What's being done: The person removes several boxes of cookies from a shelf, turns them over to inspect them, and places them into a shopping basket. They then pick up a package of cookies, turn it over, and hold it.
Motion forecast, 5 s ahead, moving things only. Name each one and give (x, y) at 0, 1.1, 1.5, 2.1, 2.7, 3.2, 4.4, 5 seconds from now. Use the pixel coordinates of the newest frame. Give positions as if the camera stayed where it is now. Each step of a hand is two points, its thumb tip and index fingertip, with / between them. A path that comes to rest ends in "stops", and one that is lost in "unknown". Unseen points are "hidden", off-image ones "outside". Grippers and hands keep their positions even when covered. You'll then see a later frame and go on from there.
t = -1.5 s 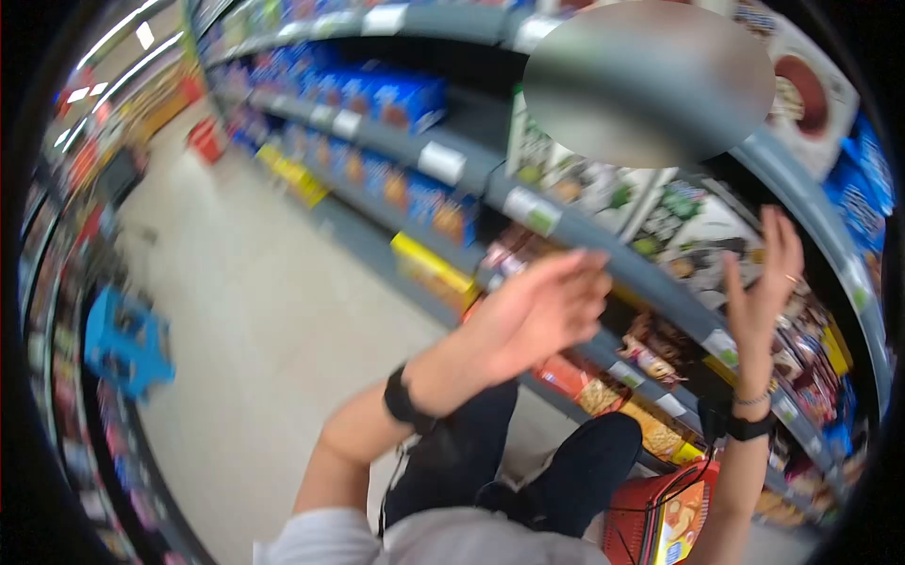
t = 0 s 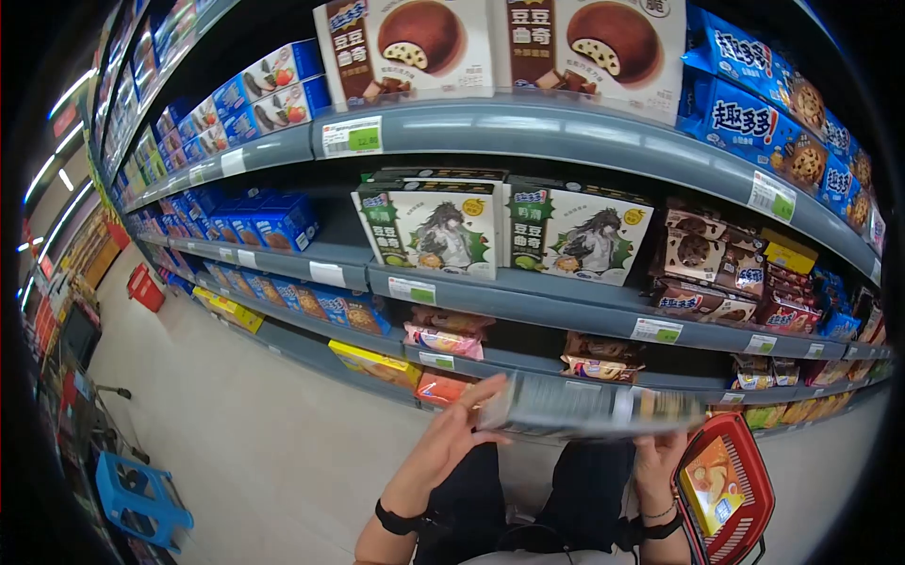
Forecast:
green and white cookie box with anime character: (587, 407) (574, 439) (605, 428) (599, 435) (594, 440) (567, 458) (572, 455) (581, 429)
left hand: (462, 404)/(497, 381) (548, 465)/(553, 442) (439, 413)/(465, 532) (399, 438)/(457, 557) (353, 455)/outside (528, 425)/(523, 382) (538, 456)/(522, 410) (518, 437)/(524, 411)
right hand: (643, 430)/(652, 403) (581, 445)/(564, 450) (569, 439)/(552, 445) (570, 438)/(552, 444) (578, 439)/(557, 445) (577, 440)/(558, 449) (602, 444)/(577, 434) (647, 432)/(645, 403)

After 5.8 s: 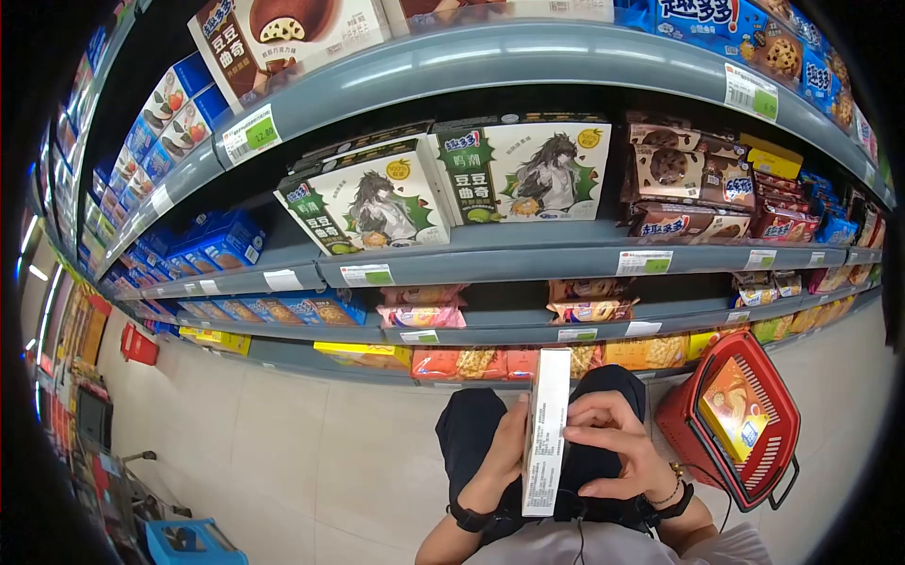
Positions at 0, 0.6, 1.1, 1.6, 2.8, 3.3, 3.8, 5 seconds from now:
green and white cookie box with anime character: (546, 431) (545, 443) (588, 409) (590, 417) (561, 406) (553, 404) (551, 405) (590, 406)
left hand: (521, 396)/(554, 402) (527, 433)/(582, 450) (545, 469)/(553, 442) (540, 470)/(543, 435) (508, 433)/(486, 399) (503, 429)/(474, 394) (503, 435)/(473, 394) (539, 462)/(506, 424)
right hand: (574, 490)/(564, 434) (575, 442)/(587, 386) (627, 397)/(637, 356) (629, 424)/(628, 373) (654, 382)/(614, 363) (640, 380)/(605, 366) (632, 386)/(605, 363) (642, 394)/(615, 377)

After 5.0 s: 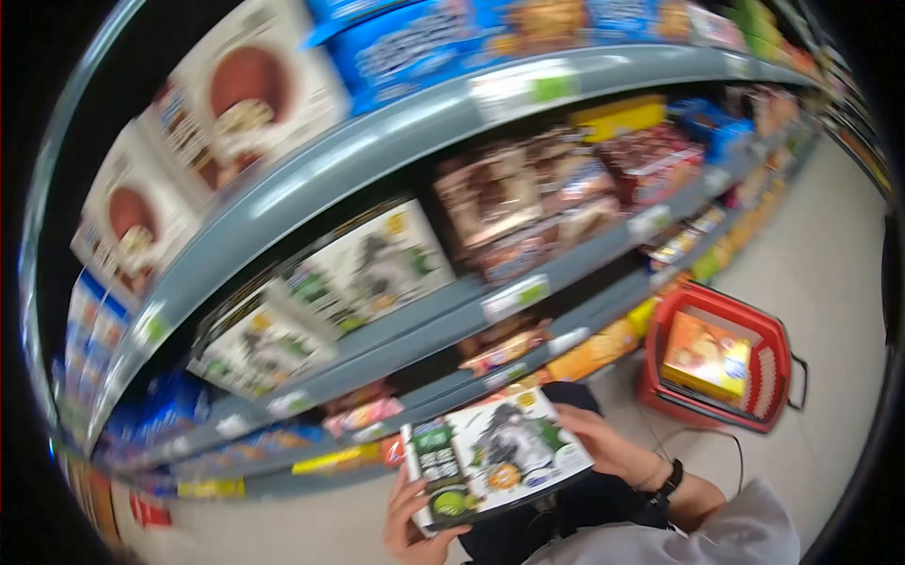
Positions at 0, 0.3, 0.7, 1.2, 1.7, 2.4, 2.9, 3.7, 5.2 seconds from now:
green and white cookie box with anime character: (495, 458) (611, 382) (693, 372) hidden hidden (692, 374) stops
green and white cookie box with anime character: (368, 268) (368, 268) (368, 268) (368, 268) (368, 292) (436, 449) (455, 440) (470, 464) (468, 464)
left hand: (462, 521)/(430, 496) (529, 473)/(503, 426) (548, 483)/(537, 450) (368, 383)/(324, 356) (343, 392)/(310, 365) (418, 501)/(393, 479) (447, 486)/(419, 467) (442, 485)/(399, 461) (421, 498)/(367, 469)
right hand: (560, 419)/(535, 410) (659, 397)/(653, 385) (699, 393)/(688, 391) (413, 317)/(388, 287) (372, 282)/(359, 229) (482, 461)/(470, 407) (489, 494)/(481, 409) (496, 476)/(468, 456) (517, 467)/(502, 440)

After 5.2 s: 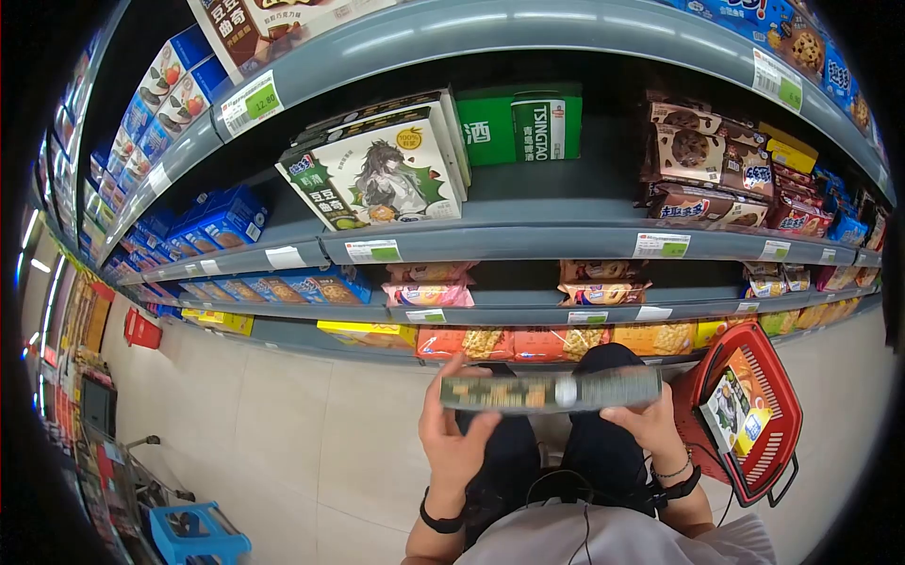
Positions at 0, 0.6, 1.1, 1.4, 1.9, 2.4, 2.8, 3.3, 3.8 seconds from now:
green and white cookie box with anime character: (550, 390) (564, 409) (597, 389) (502, 363) (517, 392) (533, 391) (538, 390) (549, 392) (649, 392)
left hand: (504, 410)/(451, 356) (456, 374)/(493, 374) (538, 427)/(539, 387) (514, 408)/(540, 384) (430, 377)/(469, 352) (444, 382)/(485, 353) (446, 385)/(483, 351) (454, 386)/(491, 353) (573, 371)/(606, 368)
right hand: (606, 413)/(604, 378) (646, 359)/(606, 362) (699, 351)/(626, 323) (563, 456)/(566, 380) (599, 416)/(589, 392) (605, 414)/(602, 380) (602, 416)/(606, 376) (611, 416)/(615, 377) (700, 411)/(712, 382)

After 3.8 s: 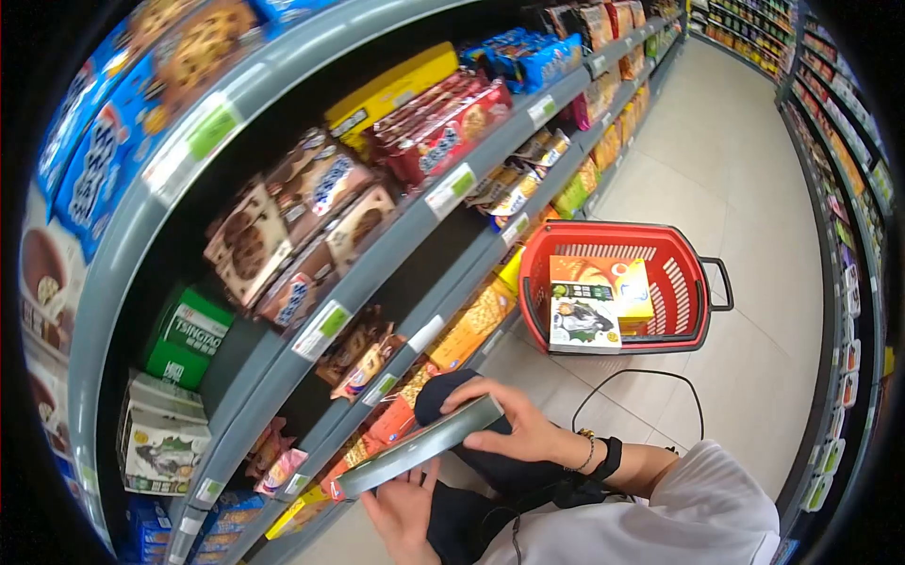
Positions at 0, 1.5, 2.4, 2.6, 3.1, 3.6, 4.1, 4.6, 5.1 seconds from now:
green and white cookie box with anime character: (584, 318) (587, 304) (507, 361) (475, 389) (494, 396) (557, 396) (516, 453) (511, 465) (494, 457)
green and white cookie box with anime character: (419, 448) (506, 375) (449, 401) (437, 414) (443, 414) (436, 417) (475, 441) (482, 438) (484, 426)
left hand: (347, 483)/(387, 445) (486, 431)/(456, 407) (411, 456)/(413, 423) (400, 464)/(408, 431) (404, 466)/(414, 434) (391, 458)/(408, 430) (419, 450)/(440, 439) (422, 433)/(451, 432) (416, 429)/(439, 428)
right hand: (464, 437)/(453, 402) (621, 315)/(615, 303) (516, 387)/(488, 387) (488, 401)/(459, 401) (477, 405)/(461, 414) (584, 350)/(552, 356) (510, 382)/(498, 413) (505, 383)/(495, 402) (509, 371)/(497, 399)

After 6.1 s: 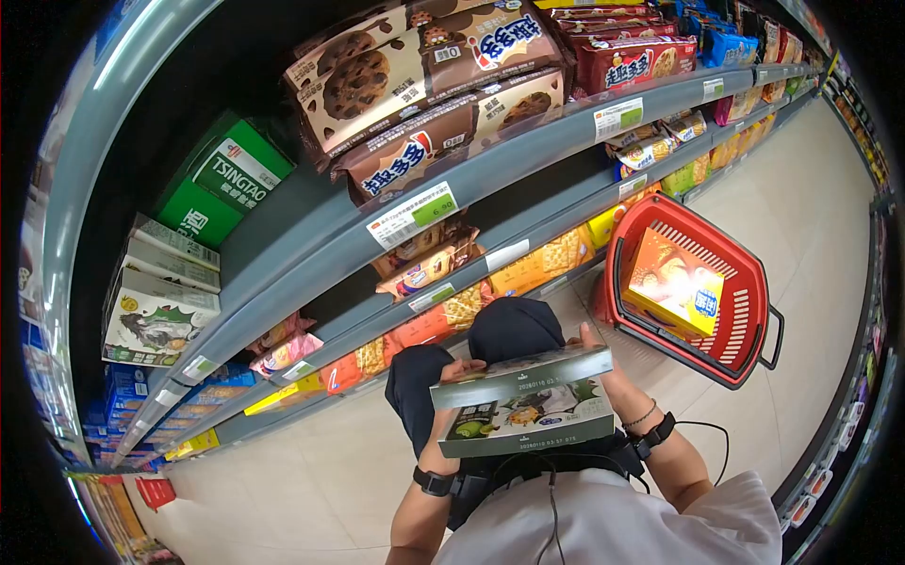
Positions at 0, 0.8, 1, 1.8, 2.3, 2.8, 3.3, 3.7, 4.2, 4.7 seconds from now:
green and white cookie box with anime character: (527, 424) (519, 414) (523, 412) (582, 403) (659, 357) (653, 320) (653, 286) (645, 288) (623, 331) (464, 535)
green and white cookie box with anime character: (520, 379) (511, 382) (514, 380) (581, 358) (677, 311) (671, 289) (670, 255) (665, 265) (474, 551) (474, 551)
green and white cookie box with anime character: (158, 321) (158, 321) (158, 321) (158, 321) (158, 321) (158, 321) (158, 321) (158, 321) (158, 321) (204, 354)
left hand: (457, 367)/(478, 361) (446, 363)/(469, 361) (447, 369)/(466, 361) (493, 331)/(512, 332) (641, 327)/(636, 312) (628, 336)/(625, 314) (579, 337)/(581, 322) (342, 342)/(342, 326) (142, 370)/(130, 370) (179, 436)/(148, 428)
right hand: (590, 318)/(560, 350) (582, 328)/(546, 362) (584, 329)/(548, 363) (658, 325)/(609, 340) (693, 305)/(687, 300) (690, 287)/(683, 286) (683, 260)/(679, 260) (671, 236)/(678, 220) (195, 352)/(161, 310) (251, 385)/(253, 270)

